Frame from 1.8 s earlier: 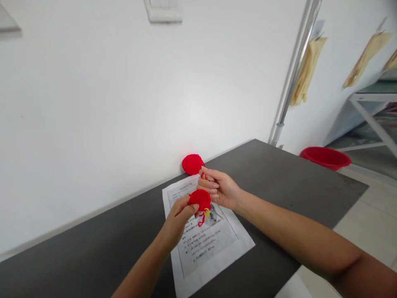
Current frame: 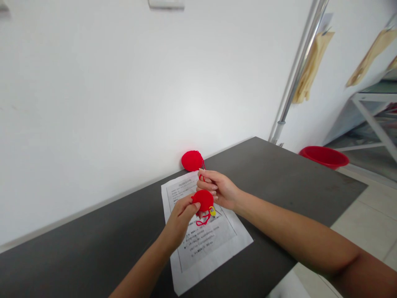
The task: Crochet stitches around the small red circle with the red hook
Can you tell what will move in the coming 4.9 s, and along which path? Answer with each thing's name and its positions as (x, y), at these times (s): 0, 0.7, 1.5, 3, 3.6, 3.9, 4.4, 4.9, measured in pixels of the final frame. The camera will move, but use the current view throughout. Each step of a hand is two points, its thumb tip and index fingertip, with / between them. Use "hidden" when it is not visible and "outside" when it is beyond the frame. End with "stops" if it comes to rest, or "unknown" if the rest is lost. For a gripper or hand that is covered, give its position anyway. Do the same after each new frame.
small red crocheted circle with yellow stitch marker: (203, 200) (191, 192) (193, 194) (181, 188) (185, 195) (186, 193) (186, 193) (187, 197)
left hand: (200, 202)/(199, 215) (191, 194)/(191, 202) (191, 195)/(192, 203) (186, 187)/(184, 192) (193, 191)/(186, 203) (192, 190)/(190, 198) (191, 190)/(190, 192) (190, 187)/(188, 195)
right hand: (198, 170)/(214, 184) (190, 195)/(207, 182) (191, 196)/(209, 181) (191, 188)/(192, 197) (194, 198)/(196, 205) (197, 197)/(198, 203) (196, 196)/(197, 200) (194, 195)/(192, 196)

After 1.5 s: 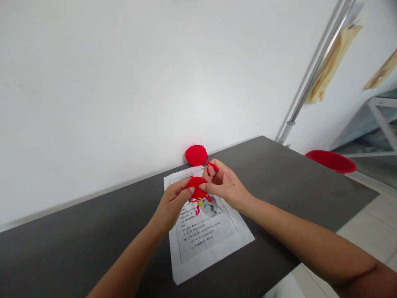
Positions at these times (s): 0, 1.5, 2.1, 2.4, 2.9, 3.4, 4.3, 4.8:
small red crocheted circle with yellow stitch marker: (197, 187) (185, 181) (189, 188) (190, 186) (190, 187) (189, 190) stops
left hand: (196, 188)/(196, 196) (191, 180)/(188, 184) (198, 185)/(189, 196) (196, 184)/(193, 192) (194, 183)/(193, 186) (193, 180)/(191, 189) (194, 184)/(189, 191) (194, 185)/(190, 189)
right hand: (197, 189)/(215, 176) (196, 181)/(196, 190) (197, 192)/(199, 199) (200, 191)/(200, 197) (199, 190)/(199, 194) (196, 189)/(194, 190) stops

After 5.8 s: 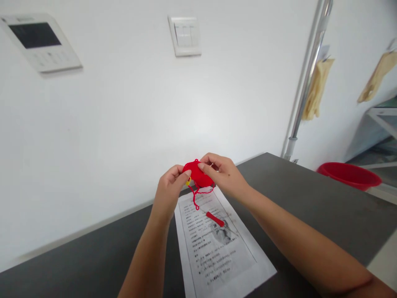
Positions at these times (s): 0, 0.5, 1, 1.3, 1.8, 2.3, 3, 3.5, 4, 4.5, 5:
small red crocheted circle with yellow stitch marker: (195, 172) (196, 178) (194, 183) (190, 186) (193, 179) (195, 178) (195, 181) (194, 185) (194, 191) (193, 184) (191, 185)
left hand: (192, 172)/(189, 177) (193, 177)/(193, 182) (191, 178)/(189, 185) (189, 176)/(184, 186) (193, 179)/(191, 182) (194, 176)/(194, 179) (187, 172)/(188, 182) (189, 175)/(188, 181) (192, 178)/(193, 183) (194, 171)/(190, 177) (196, 173)/(189, 180)
right hand: (199, 166)/(199, 173) (197, 173)/(200, 180) (192, 184)/(196, 186) (189, 186)/(196, 190) (192, 177)/(196, 182) (193, 176)/(198, 178) (193, 176)/(200, 185) (194, 178)/(198, 187) (193, 184)/(198, 186) (196, 180)/(197, 189) (195, 184)/(195, 190)

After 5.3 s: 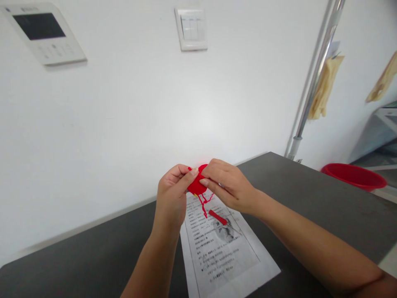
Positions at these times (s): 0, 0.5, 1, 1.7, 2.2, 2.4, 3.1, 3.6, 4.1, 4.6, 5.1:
small red crocheted circle with yellow stitch marker: (197, 182) (195, 181) (197, 182) (197, 184) (198, 182) (196, 181) (200, 178) (204, 175) (202, 177) (198, 178) (198, 174)
left hand: (202, 170)/(193, 176) (197, 169)/(193, 176) (197, 170)/(195, 175) (200, 170)/(193, 178) (202, 170)/(195, 180) (199, 167)/(190, 176) (195, 166)/(193, 176) (195, 168)/(196, 177) (193, 173)/(193, 181) (198, 177)/(193, 189) (199, 172)/(197, 186)
right hand: (201, 181)/(203, 190) (202, 181)/(203, 190) (199, 179)/(204, 187) (203, 179)/(204, 189) (203, 181)/(205, 188) (199, 181)/(201, 179) (203, 173)/(204, 181) (206, 167)/(208, 180) (205, 164)/(210, 180) (200, 168)/(209, 182) (205, 166)/(205, 181)

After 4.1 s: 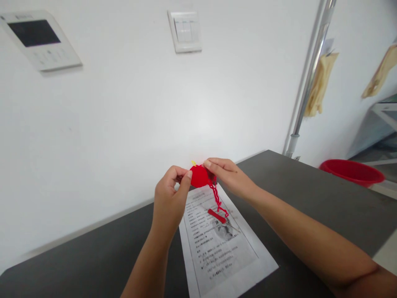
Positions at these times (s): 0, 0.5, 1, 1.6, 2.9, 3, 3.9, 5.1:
small red crocheted circle with yellow stitch marker: (199, 176) (195, 177) (194, 174) (190, 171) (196, 178) (197, 178) (199, 183) (202, 178)
left hand: (190, 173)/(190, 180) (195, 176)/(190, 189) (196, 171)/(193, 185) (197, 175)/(195, 181) (194, 171)/(191, 176) (194, 171)/(192, 178) (194, 175)/(192, 182) (201, 175)/(198, 181)
right hand: (201, 163)/(207, 179) (197, 168)/(206, 181) (200, 166)/(202, 180) (204, 156)/(203, 162) (194, 177)/(203, 177) (197, 172)/(202, 177) (198, 173)/(203, 182) (202, 169)/(208, 179)

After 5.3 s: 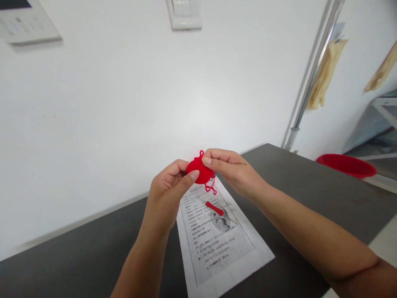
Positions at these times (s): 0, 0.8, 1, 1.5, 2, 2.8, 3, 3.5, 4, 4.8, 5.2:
small red crocheted circle with yellow stitch marker: (200, 170) (189, 169) (190, 169) (189, 174) (192, 175) (194, 164) (193, 165) (196, 165) (190, 164) (186, 173) (187, 175)
left hand: (200, 169)/(198, 173) (189, 165)/(190, 173) (190, 164)/(192, 175) (186, 161)/(184, 184) (187, 161)/(185, 183) (201, 173)/(201, 164) (201, 173)/(201, 164) (188, 168)/(192, 182) (189, 170)/(195, 177) (189, 166)/(187, 173) (189, 167)/(188, 173)
right hand: (200, 158)/(207, 172) (195, 162)/(202, 175) (192, 167)/(200, 178) (189, 178)/(194, 185) (195, 162)/(203, 178) (201, 159)/(204, 174) (198, 162)/(205, 175) (200, 162)/(208, 175) (194, 175)/(198, 175) (192, 171)/(196, 182) (196, 167)/(198, 180)

